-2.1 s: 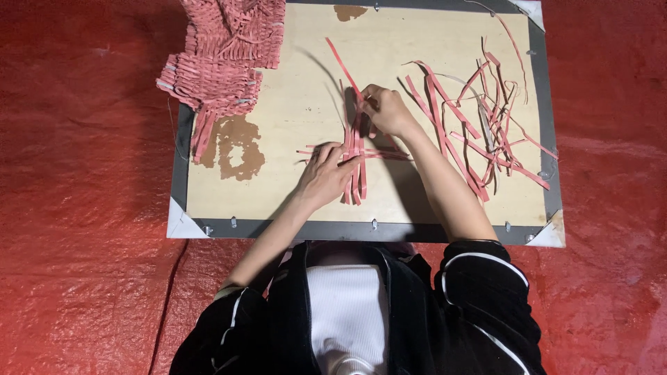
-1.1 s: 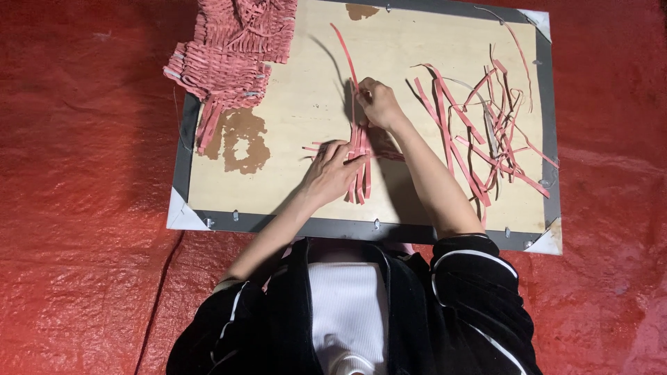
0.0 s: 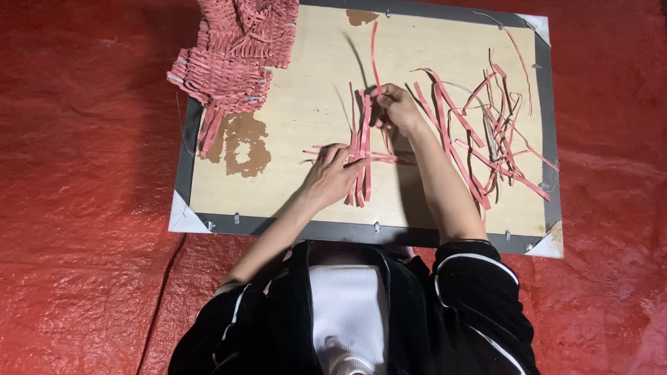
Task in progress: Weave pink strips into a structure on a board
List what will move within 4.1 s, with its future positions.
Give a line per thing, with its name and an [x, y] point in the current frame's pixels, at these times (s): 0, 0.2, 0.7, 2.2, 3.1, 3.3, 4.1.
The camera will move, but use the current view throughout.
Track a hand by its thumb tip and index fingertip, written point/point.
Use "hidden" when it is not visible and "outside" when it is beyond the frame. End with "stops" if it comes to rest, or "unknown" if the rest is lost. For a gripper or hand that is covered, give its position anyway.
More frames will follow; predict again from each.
narrow pink strip: [379, 92] [383, 92] [370, 110] [362, 101] [367, 109] [364, 112] [365, 136]
right hand: [380, 98]/[373, 96] [384, 98]/[377, 97] [372, 118]/[362, 111] [366, 111]/[356, 99] [368, 118]/[363, 115] [365, 120]/[359, 119] [363, 139]/[355, 134]

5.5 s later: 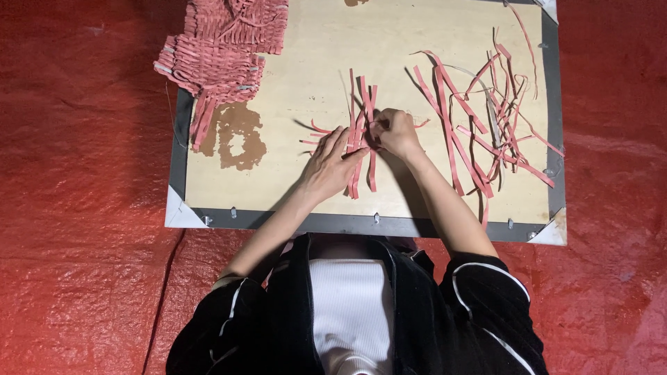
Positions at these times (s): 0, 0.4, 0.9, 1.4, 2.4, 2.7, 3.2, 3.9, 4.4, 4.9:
narrow pink strip: [370, 130] [368, 131] [368, 134] [368, 135] [369, 143] stops
left hand: [355, 161]/[366, 152] [357, 163]/[364, 148] [357, 166]/[355, 145] [357, 167]/[355, 145] [343, 158]/[349, 152] [346, 158]/[348, 156] [345, 167]/[350, 151] [349, 160]/[349, 146] [347, 158]/[348, 145] [345, 157]/[347, 152]
right hand: [376, 127]/[374, 123] [377, 147]/[372, 138] [367, 162]/[364, 149] [364, 160]/[365, 145] [365, 158]/[368, 151] [363, 157]/[368, 151] [365, 168]/[367, 152] [367, 161]/[366, 150] stops

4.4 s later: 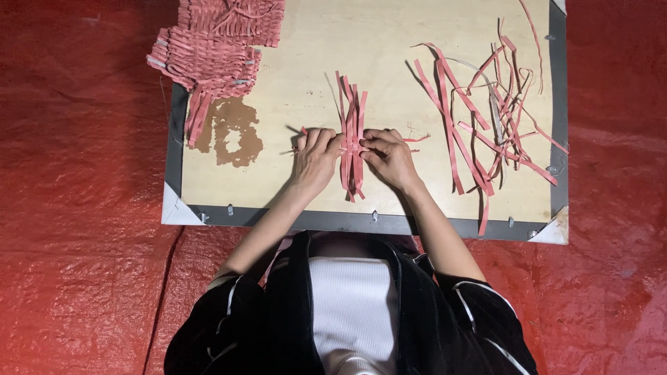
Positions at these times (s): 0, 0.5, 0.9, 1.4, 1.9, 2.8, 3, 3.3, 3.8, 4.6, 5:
left hand: [343, 151]/[343, 137] [340, 150]/[343, 145] [338, 154]/[338, 150] [341, 155]/[340, 152] [347, 155]/[344, 154] [352, 161]/[359, 148] [353, 160]/[359, 147] [358, 161]/[360, 148] stops
right hand: [360, 156]/[361, 145] [359, 152]/[361, 145] [359, 153]/[361, 145] [362, 157]/[362, 150] [362, 153]/[361, 149] [364, 152]/[364, 150] [364, 152]/[364, 149] [431, 111]/[429, 112] [491, 100]/[489, 98] [532, 102]/[528, 99] [487, 92]/[488, 88]

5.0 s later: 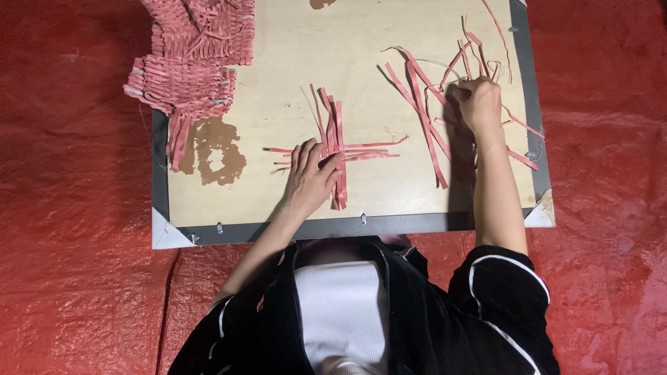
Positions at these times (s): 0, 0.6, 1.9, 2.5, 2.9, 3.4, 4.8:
wide pink strip: [431, 86] [438, 86] [448, 106] [397, 154] [387, 156] [387, 153] [371, 152]
left hand: [341, 170]/[340, 157] [343, 171]/[342, 157] [349, 179]/[342, 158] [352, 181]/[342, 156] stops
right hand: [458, 92]/[458, 88] [446, 93]/[448, 88] [451, 123]/[442, 102] [396, 157]/[394, 163] [388, 172]/[387, 171] [385, 170]/[385, 173] [391, 167]/[380, 160]

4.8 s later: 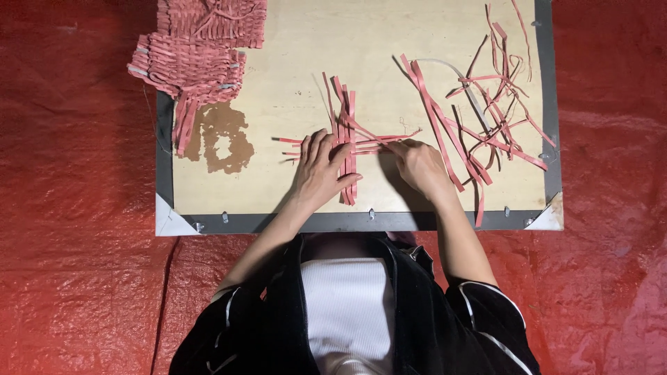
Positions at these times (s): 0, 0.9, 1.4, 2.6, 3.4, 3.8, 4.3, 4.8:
wide pink strip: [384, 144] [366, 151] [367, 149] [362, 149] stops
left hand: [360, 176]/[349, 146] [359, 176]/[358, 148] [361, 176]/[362, 150] [363, 177]/[360, 152] [360, 177]/[356, 156] [362, 177]/[357, 151] stops
right hand: [402, 159]/[390, 152] [368, 162]/[362, 156] [362, 166]/[372, 150] [372, 113]/[371, 115] [357, 115]/[360, 114] [375, 136]/[374, 138] [365, 175]/[363, 142] [361, 174]/[364, 141]

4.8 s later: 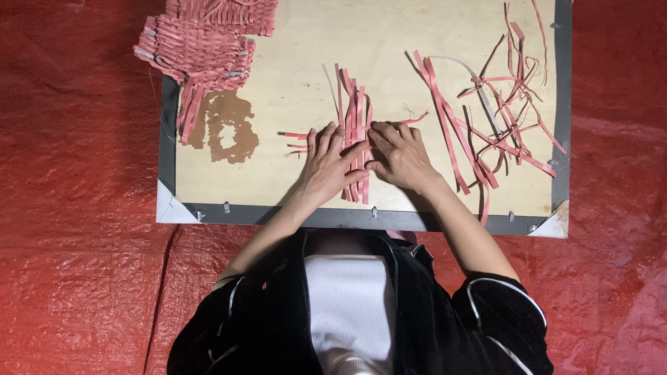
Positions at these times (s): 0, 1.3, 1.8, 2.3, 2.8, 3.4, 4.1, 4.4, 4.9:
left hand: [367, 173]/[366, 144] [356, 166]/[348, 132] [333, 149]/[337, 145] [334, 150]/[344, 149] [336, 156]/[342, 154] [338, 172]/[344, 158] [345, 172]/[343, 152] [346, 171]/[347, 150] [347, 166]/[345, 149]
right hand: [368, 170]/[372, 136] [366, 169]/[365, 132] [361, 169]/[363, 138] [364, 158]/[366, 149] [362, 157]/[365, 148] [363, 171]/[361, 147] [367, 177]/[363, 147] [360, 174]/[361, 146] [357, 173]/[360, 144]

